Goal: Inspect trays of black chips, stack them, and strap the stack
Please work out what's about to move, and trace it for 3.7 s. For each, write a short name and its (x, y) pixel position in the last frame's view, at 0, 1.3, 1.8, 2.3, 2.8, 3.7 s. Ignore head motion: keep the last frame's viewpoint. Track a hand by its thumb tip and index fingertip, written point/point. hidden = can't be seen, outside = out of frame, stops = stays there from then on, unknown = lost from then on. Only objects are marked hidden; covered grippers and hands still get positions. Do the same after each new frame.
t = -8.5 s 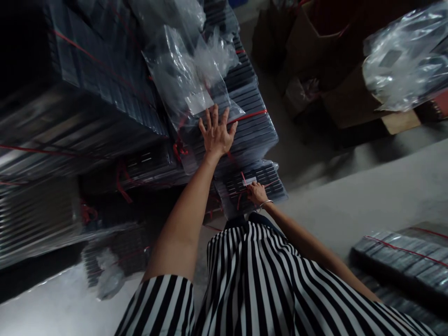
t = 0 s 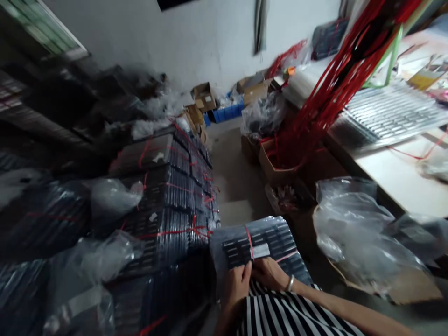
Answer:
bundle of clear trays of black chips: (258, 254) hidden (232, 67) (258, 48) (286, 31) outside
red tie strap: (251, 250) hidden (231, 73) (256, 53) (286, 39) outside

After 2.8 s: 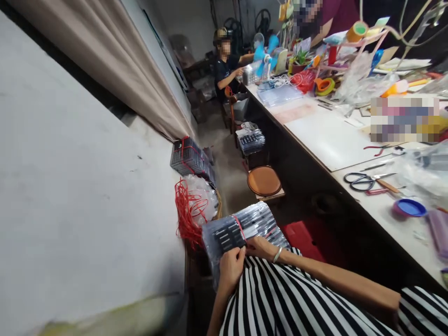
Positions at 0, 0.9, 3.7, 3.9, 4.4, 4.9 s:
bundle of clear trays of black chips: (244, 235) (242, 123) (297, 94) (297, 92) (295, 92) (288, 80)
red tie strap: (242, 231) (245, 122) (299, 77) stops
left hand: (243, 250)/(244, 265) (245, 105)/(235, 111) (271, 107)/(271, 109) (271, 109)/(271, 110) (269, 109)/(269, 110) (283, 76)/(285, 77)
right hand: (245, 255)/(248, 254) (239, 113)/(239, 120) unknown

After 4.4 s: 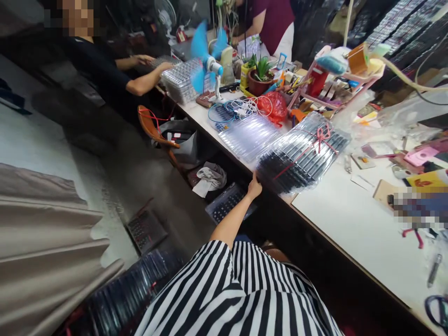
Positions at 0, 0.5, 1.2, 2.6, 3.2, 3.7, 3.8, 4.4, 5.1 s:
red tie strap: (319, 141) (319, 141) (319, 128) (320, 134) (329, 127) (329, 128) (332, 130) (364, 122) (321, 136)
left hand: (264, 180)/(260, 177) (301, 146)/(303, 146) (316, 140)/(317, 136) (321, 140)/(322, 132) (319, 140)/(320, 131) (316, 138)/(317, 127) stops

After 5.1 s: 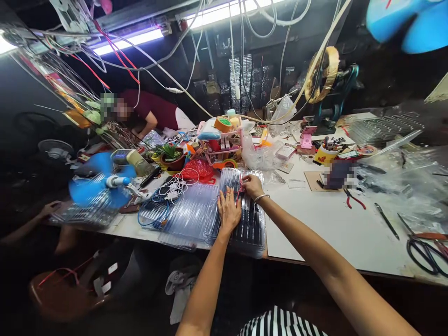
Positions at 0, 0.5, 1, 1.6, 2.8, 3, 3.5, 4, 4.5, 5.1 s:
red tie strap: (242, 189) (240, 190) (241, 192) (250, 193) (242, 191) (241, 191) (243, 189) (245, 190) (241, 190) (247, 190)
right hand: (238, 179)/(239, 179) (241, 190)/(242, 187) (244, 194)/(247, 194) (251, 181)/(253, 182) unknown

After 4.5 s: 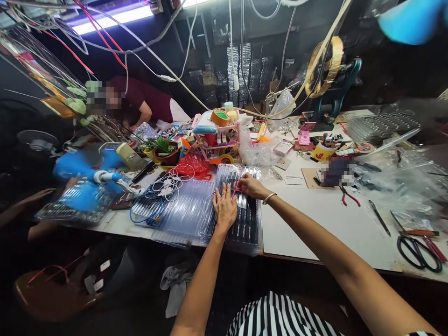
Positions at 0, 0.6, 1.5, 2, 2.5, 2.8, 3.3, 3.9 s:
red tie strap: (238, 188) (244, 188) (238, 188) (244, 189) (244, 189) (249, 190) (246, 192) (250, 208)
left hand: (235, 196)/(229, 184) (236, 197)/(229, 185) (239, 194)/(230, 184) (240, 194)/(233, 182) (238, 192)/(230, 179) (237, 193)/(230, 180) (231, 191)/(227, 182) (237, 235)/(245, 223)
right hand: (239, 188)/(240, 185) (251, 172)/(256, 178) (239, 194)/(243, 191) (248, 195)/(253, 198) (249, 191)/(254, 199) (268, 196)/(273, 203) (260, 190)/(263, 204) (272, 203)/(267, 188)

